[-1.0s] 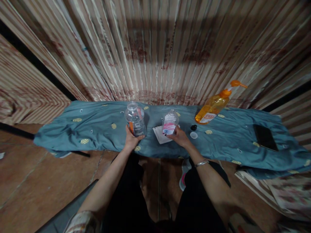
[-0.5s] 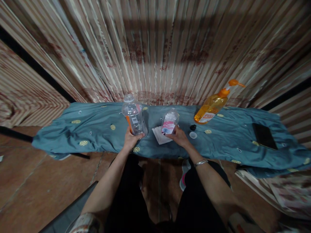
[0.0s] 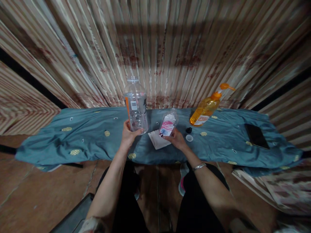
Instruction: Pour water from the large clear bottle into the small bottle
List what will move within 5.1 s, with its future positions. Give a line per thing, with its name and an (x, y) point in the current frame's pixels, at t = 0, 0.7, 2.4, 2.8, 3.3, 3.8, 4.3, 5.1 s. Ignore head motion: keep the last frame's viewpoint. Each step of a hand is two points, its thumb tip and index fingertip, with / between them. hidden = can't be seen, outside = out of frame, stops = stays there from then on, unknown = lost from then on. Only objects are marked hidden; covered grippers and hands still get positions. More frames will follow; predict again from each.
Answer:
large clear bottle with orange and silver label: (136, 107) (137, 112) hidden (139, 131) (136, 129) (134, 130) (135, 127) (136, 124)
left hand: (143, 129)/(131, 121) (135, 132)/(134, 126) unknown

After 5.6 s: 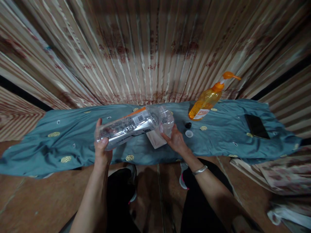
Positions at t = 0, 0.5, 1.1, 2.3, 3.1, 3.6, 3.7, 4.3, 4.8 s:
right hand: (161, 133)/(167, 122) (160, 133)/(169, 120) (160, 134)/(170, 118) stops

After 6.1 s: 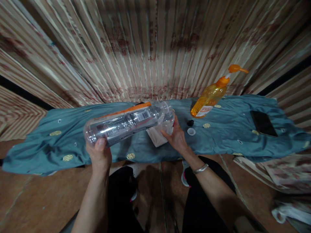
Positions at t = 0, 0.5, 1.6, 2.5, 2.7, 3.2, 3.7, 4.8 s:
large clear bottle with orange and silver label: (126, 123) (127, 124) (127, 123) (127, 125) (126, 125) (124, 125) (123, 124) (126, 116)
left hand: (108, 136)/(100, 118) (107, 135)/(101, 116) (108, 136)/(99, 114) (107, 139)/(96, 119) (105, 139)/(95, 120) (102, 137)/(97, 122) (102, 137)/(96, 122) (104, 124)/(98, 107)

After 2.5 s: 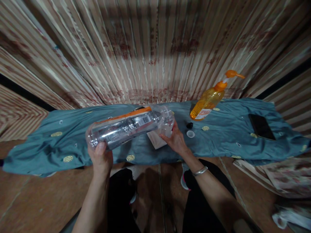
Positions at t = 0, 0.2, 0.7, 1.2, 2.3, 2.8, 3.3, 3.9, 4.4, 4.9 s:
large clear bottle with orange and silver label: (127, 127) (126, 127) (124, 127) (124, 126) (126, 119) (127, 119) (128, 122) (127, 125) stops
left hand: (108, 140)/(98, 121) (106, 140)/(97, 122) (104, 139)/(98, 124) (103, 138)/(98, 124) (106, 126)/(100, 109) (109, 126)/(101, 108) (111, 131)/(101, 113) (112, 135)/(97, 116) (110, 134)/(97, 115) (109, 135)/(89, 114)

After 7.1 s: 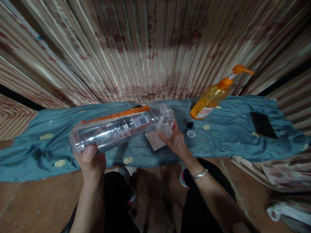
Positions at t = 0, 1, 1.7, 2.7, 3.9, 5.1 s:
left hand: (99, 142)/(83, 115) (99, 144)/(82, 122) (98, 147)/(85, 130) (99, 147)/(85, 123) (98, 146)/(86, 122) (99, 145)/(81, 113)

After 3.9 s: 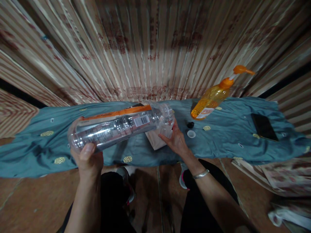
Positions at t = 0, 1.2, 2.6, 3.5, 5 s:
left hand: (98, 142)/(87, 118) (100, 140)/(83, 109) (100, 141)/(78, 108) stops

